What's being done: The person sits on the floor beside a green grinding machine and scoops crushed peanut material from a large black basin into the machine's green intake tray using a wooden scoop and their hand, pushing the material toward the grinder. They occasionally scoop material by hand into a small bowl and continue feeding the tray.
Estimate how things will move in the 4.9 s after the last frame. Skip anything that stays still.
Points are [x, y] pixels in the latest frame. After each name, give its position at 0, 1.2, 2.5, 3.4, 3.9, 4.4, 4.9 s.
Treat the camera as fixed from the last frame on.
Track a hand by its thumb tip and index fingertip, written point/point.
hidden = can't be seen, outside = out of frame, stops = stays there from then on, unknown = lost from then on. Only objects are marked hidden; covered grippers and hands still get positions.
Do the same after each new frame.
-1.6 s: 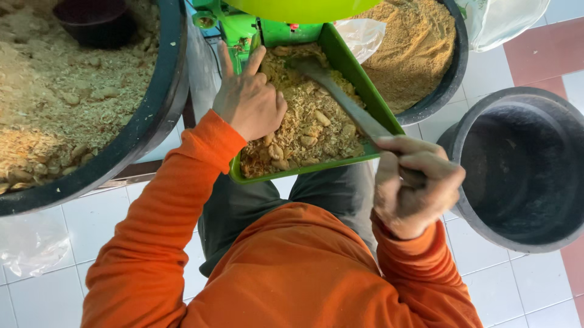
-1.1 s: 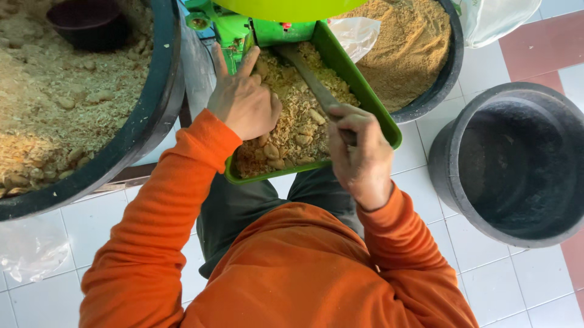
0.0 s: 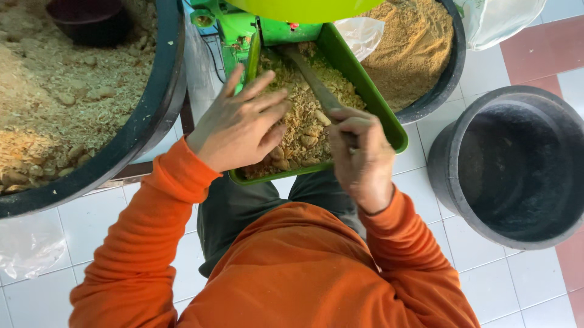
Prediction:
long wooden spatula: [318, 88] [325, 85] [351, 97] [375, 112] [310, 96] [329, 111] [389, 123]
left hand: [283, 130]/[281, 107] [283, 122]/[276, 104] [265, 95]/[265, 93] [266, 115]/[263, 105] [278, 149]/[276, 136] [277, 134]/[274, 133] [284, 72]/[286, 68]
right hand: [340, 132]/[353, 132] [344, 129]/[354, 127] [383, 141]/[397, 143] [427, 144]/[449, 144] [347, 140]/[361, 140] [356, 142]/[370, 144] [441, 156]/[465, 166]

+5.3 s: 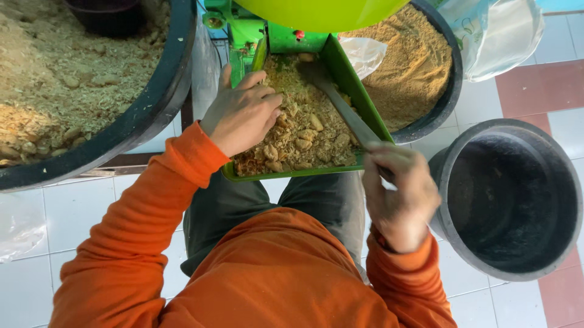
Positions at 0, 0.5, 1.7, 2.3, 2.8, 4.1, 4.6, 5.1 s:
long wooden spatula: [345, 111] [329, 94] [414, 153] [359, 108] [352, 104] [390, 144] [387, 145] [342, 110]
left hand: [271, 113]/[272, 105] [266, 158]/[271, 145] [292, 103]/[293, 96] [279, 93]/[274, 94] [274, 110]/[271, 107] [303, 72]/[299, 64] [306, 77]/[304, 64] [258, 106]/[258, 109]
right hand: [363, 149]/[376, 150] [346, 133]/[353, 130] [486, 205]/[512, 211] [393, 138]/[405, 142] [373, 138]/[384, 140] [429, 186]/[450, 196] [426, 188]/[447, 198] [369, 157]/[390, 156]

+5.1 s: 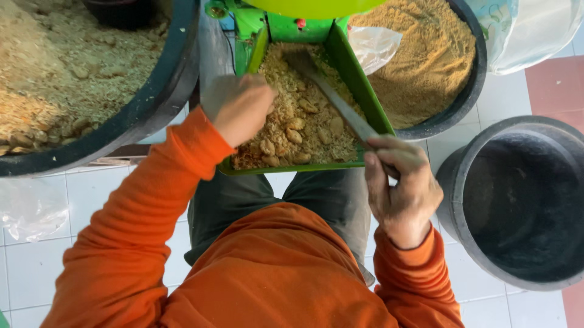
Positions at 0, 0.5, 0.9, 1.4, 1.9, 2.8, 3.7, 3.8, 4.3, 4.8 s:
long wooden spatula: [339, 104] [315, 89] [387, 137] [330, 105] [374, 116] [378, 127] [403, 121] [410, 125] [382, 118] [390, 141]
left hand: [259, 98]/[260, 101] [255, 115]/[257, 115] [281, 88]/[277, 85] [265, 99]/[269, 95] [294, 64]/[290, 67] [277, 113]/[268, 118] [276, 147]/[271, 146] [290, 141]/[286, 138] [285, 90]/[288, 80] [284, 102]/[293, 94]
right hand: [367, 153]/[389, 153] [328, 137]/[339, 133] [434, 184]/[459, 192] [354, 156]/[366, 157] [417, 162]/[431, 169] [415, 165]/[430, 169] [484, 172]/[512, 175] [498, 181]/[526, 183] [441, 166]/[464, 177] [462, 195]/[491, 206]

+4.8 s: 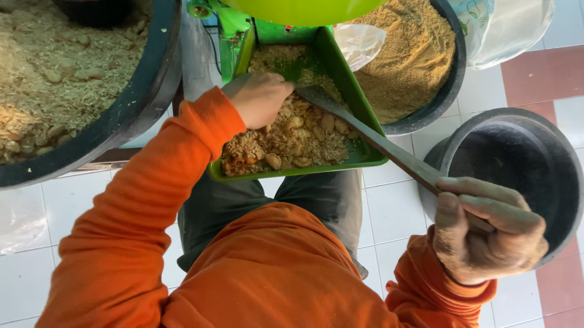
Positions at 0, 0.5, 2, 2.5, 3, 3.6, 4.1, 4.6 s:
long wooden spatula: [381, 143] [328, 119] [374, 123] [349, 122] [304, 128] [313, 107] [313, 121] [294, 104]
left hand: [272, 103]/[281, 95] [270, 113]/[285, 100] [262, 66]/[275, 49] [246, 90]/[262, 74] [261, 105]/[269, 79] [276, 109]/[273, 92] [278, 115]/[273, 98] [279, 117]/[275, 97]
right hand: [452, 196]/[479, 205] [367, 168]/[386, 169] [433, 168]/[448, 177] [382, 173]/[405, 179] [321, 183]/[338, 187] [341, 160]/[368, 153] [353, 183]/[381, 182] [318, 159]/[336, 158]

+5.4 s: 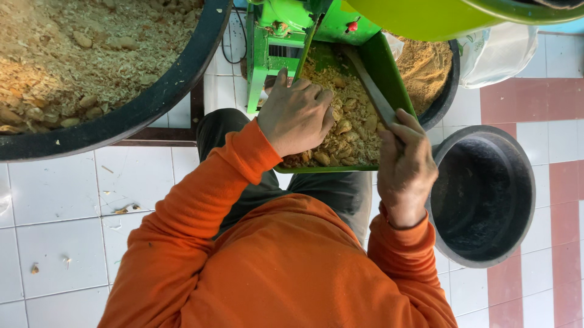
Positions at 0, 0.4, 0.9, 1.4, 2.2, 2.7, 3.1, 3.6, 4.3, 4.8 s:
long wooden spatula: [373, 91] [370, 92] [365, 94] [372, 95] [375, 92] [383, 93] [414, 135] [396, 124] [377, 98] [446, 134]
right hand: [389, 132]/[400, 132] [385, 133]/[392, 129] [383, 134]/[388, 128] [391, 134]/[393, 124] [387, 127]/[389, 117] [400, 128]/[403, 117] [468, 181]/[468, 165] [442, 172]/[445, 155] [389, 133]/[392, 123] [511, 195]/[504, 177]

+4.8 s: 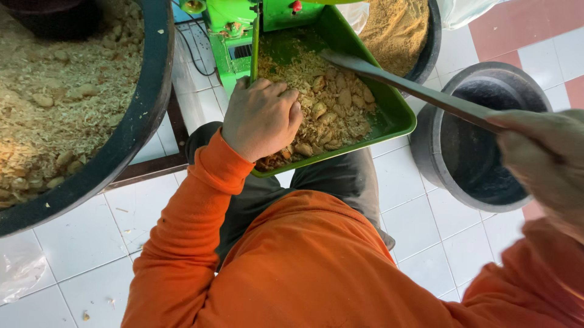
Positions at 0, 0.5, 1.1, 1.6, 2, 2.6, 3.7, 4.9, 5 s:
long wooden spatula: [420, 91] [416, 96] [341, 66] [364, 76] [369, 89] [328, 83] [339, 64] [370, 73] [366, 71]
left hand: [295, 105]/[290, 97] [294, 106]/[288, 101] [293, 106]/[287, 102] [293, 107]/[289, 100] [295, 115]/[291, 97] [295, 111]/[290, 97] [293, 112]/[287, 102] [272, 52]/[271, 58] [270, 50]/[269, 57]
right hand: [503, 137]/[492, 119] [482, 118]/[468, 105] [359, 99]/[362, 85] [412, 103]/[407, 88] [439, 121]/[425, 101] [355, 123]/[356, 111] [358, 89]/[362, 78] [397, 108]/[398, 93] [381, 100]/[383, 83]

